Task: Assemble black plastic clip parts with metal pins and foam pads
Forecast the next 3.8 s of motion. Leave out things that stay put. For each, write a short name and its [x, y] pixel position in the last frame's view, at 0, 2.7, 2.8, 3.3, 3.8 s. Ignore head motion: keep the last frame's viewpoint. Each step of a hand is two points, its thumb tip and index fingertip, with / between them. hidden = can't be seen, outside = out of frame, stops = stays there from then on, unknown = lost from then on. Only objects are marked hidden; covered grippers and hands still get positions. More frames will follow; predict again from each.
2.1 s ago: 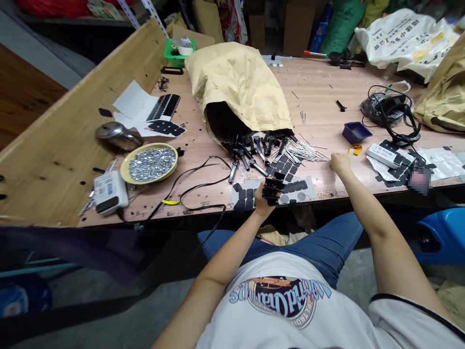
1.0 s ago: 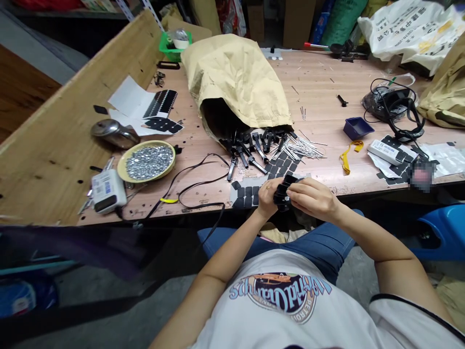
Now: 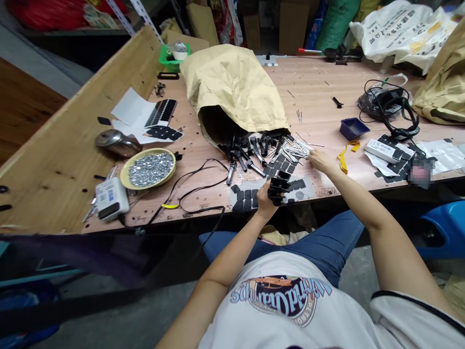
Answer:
bunch of black plastic clip parts: [278, 188] [254, 185] [258, 179] [268, 172] [276, 176]
thin metal pin: hidden hidden hidden [308, 151] [289, 165]
left hand: [282, 189]/[276, 181] [273, 180]/[267, 179] [272, 178]/[264, 177] [277, 176]/[271, 175] [276, 183]/[274, 178]
right hand: [313, 159]/[311, 160] [308, 159]/[303, 155] [314, 152]/[311, 150] [314, 156]/[310, 157] [294, 169]/[296, 177]

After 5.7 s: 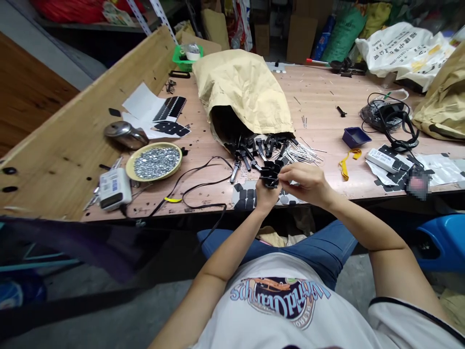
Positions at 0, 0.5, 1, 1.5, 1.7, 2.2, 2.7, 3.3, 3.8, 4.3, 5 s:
bunch of black plastic clip parts: [271, 174] [265, 161] [276, 165] [280, 161] [279, 158] [294, 160] [295, 162] [284, 160] stops
black clip part with pin: hidden hidden hidden hidden hidden hidden hidden hidden hidden [269, 172] [279, 186]
left hand: [282, 179]/[276, 178] [282, 172]/[274, 170] [287, 170]/[279, 167] [290, 168]/[281, 165] [291, 168]/[282, 165] [302, 154]/[296, 154] [297, 152]/[295, 146] [289, 161]/[298, 159] [285, 160]/[290, 159] [225, 168]/[230, 165] [255, 173]/[254, 175]
right hand: [280, 181]/[276, 183] [301, 164]/[300, 161] [307, 168]/[305, 168] [305, 169]/[304, 170] [304, 169]/[303, 171] [301, 163]/[297, 163] [305, 168]/[301, 171] [269, 180]/[268, 182] [256, 198]/[256, 203] [260, 169]/[260, 172] [270, 182]/[271, 185]

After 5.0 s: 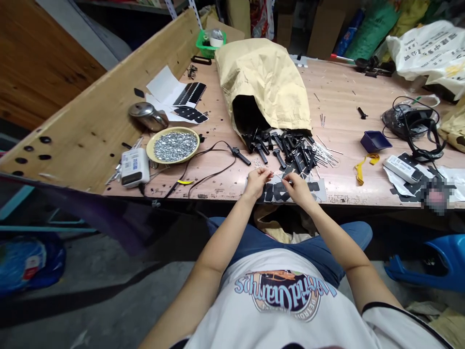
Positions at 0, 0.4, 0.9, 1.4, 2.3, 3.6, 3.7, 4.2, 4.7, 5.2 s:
black clip part with pin: [292, 185] [292, 191] [293, 194] [313, 198] [320, 199] hidden hidden hidden hidden hidden
black clip part with pin: hidden hidden hidden hidden hidden [295, 181] [289, 185] [290, 190] [291, 191] [297, 195]
left hand: [269, 169]/[267, 171] [277, 180]/[268, 174] [280, 184]/[273, 176] [285, 189]/[280, 180] [273, 183]/[273, 182] [271, 170]/[266, 169] [274, 173]/[266, 170] [276, 178]/[267, 169] [277, 179]/[268, 168] [282, 184]/[272, 170]
right hand: [284, 180]/[284, 184] [282, 188]/[283, 191] [281, 188]/[286, 195] [305, 198]/[300, 195] [303, 196]/[299, 195] [289, 179]/[285, 176] [283, 180]/[281, 181] [280, 185]/[281, 189] [279, 183]/[285, 191] [285, 189]/[288, 195]

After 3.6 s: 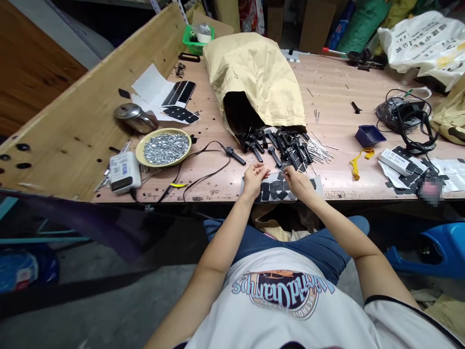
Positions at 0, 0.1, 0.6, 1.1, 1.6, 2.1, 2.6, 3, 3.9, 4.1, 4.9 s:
black clip part with pin: [291, 177] [286, 182] [286, 187] [287, 188] [293, 191] [296, 191] [320, 189] [297, 199] [295, 217] [295, 225] hidden
left hand: [266, 168]/[261, 167] [269, 170]/[262, 167] [272, 175]/[262, 167] [272, 176]/[263, 166] [278, 181]/[267, 168] [280, 183]/[272, 167] [268, 177]/[262, 170] [266, 176]/[263, 172] [285, 194]/[283, 196] [283, 199]/[282, 202] [252, 160]/[255, 160]
right hand: [284, 175]/[281, 173] [278, 177]/[277, 178] [276, 182]/[278, 186] [274, 181]/[281, 188] [281, 186]/[284, 191] [291, 185]/[289, 191] [308, 190]/[303, 191] [302, 193]/[296, 196] [283, 197]/[285, 201] [283, 205]/[282, 209] [311, 161]/[306, 167]

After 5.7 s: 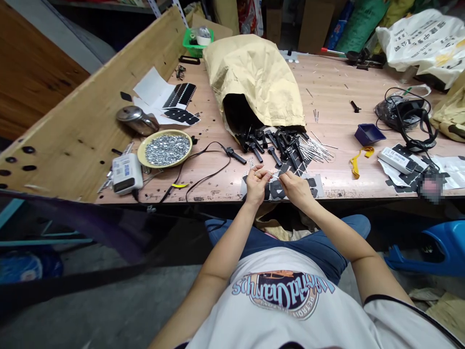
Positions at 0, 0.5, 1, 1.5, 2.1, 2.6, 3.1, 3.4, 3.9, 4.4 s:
black clip part with pin: [288, 183] [290, 188] [297, 200] [300, 200] [320, 193] [322, 190] [298, 200] [300, 170] hidden hidden
left hand: [271, 172]/[262, 167] [276, 179]/[267, 166] [278, 182]/[272, 169] [276, 180]/[275, 172] [276, 180]/[275, 172] [267, 173]/[269, 172] [248, 169]/[249, 170] [242, 159]/[241, 155] [232, 156]/[235, 156] [260, 167]/[256, 166]
right hand: [280, 179]/[279, 184] [277, 184]/[284, 190] [281, 188]/[282, 191] [288, 194]/[284, 196] [311, 194]/[306, 196] [309, 191]/[304, 194] [291, 194]/[286, 192] [298, 171]/[295, 174] [293, 170]/[283, 171] [274, 175]/[273, 177]

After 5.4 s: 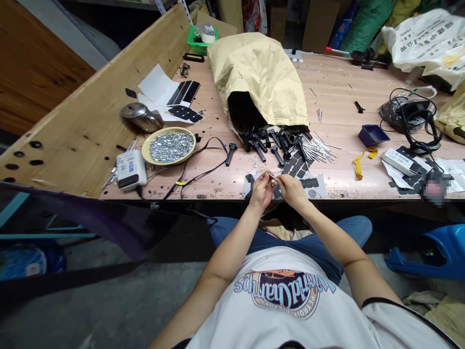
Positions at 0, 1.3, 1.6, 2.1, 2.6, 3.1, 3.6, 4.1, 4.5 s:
black clip with metal strip: [230, 154] [230, 154] [230, 154] [230, 154] [253, 163] [210, 159] stops
black clip part with pin: [284, 185] [317, 188] [294, 207] [294, 210] [287, 201] [304, 175] [302, 154] hidden hidden
left hand: [269, 170]/[270, 175] [267, 173]/[271, 176] [262, 172]/[265, 175] [228, 166]/[227, 162] [249, 173]/[249, 174] [211, 166]/[211, 168] [226, 161]/[227, 160] [253, 168]/[255, 168] [258, 165]/[256, 166]
right hand: [275, 179]/[273, 183] [309, 189]/[305, 191] [286, 206]/[285, 209] [281, 202]/[284, 204] [279, 204]/[273, 200] [299, 175]/[297, 169] [306, 159]/[301, 164] [300, 161]/[290, 163] [280, 173]/[275, 172]

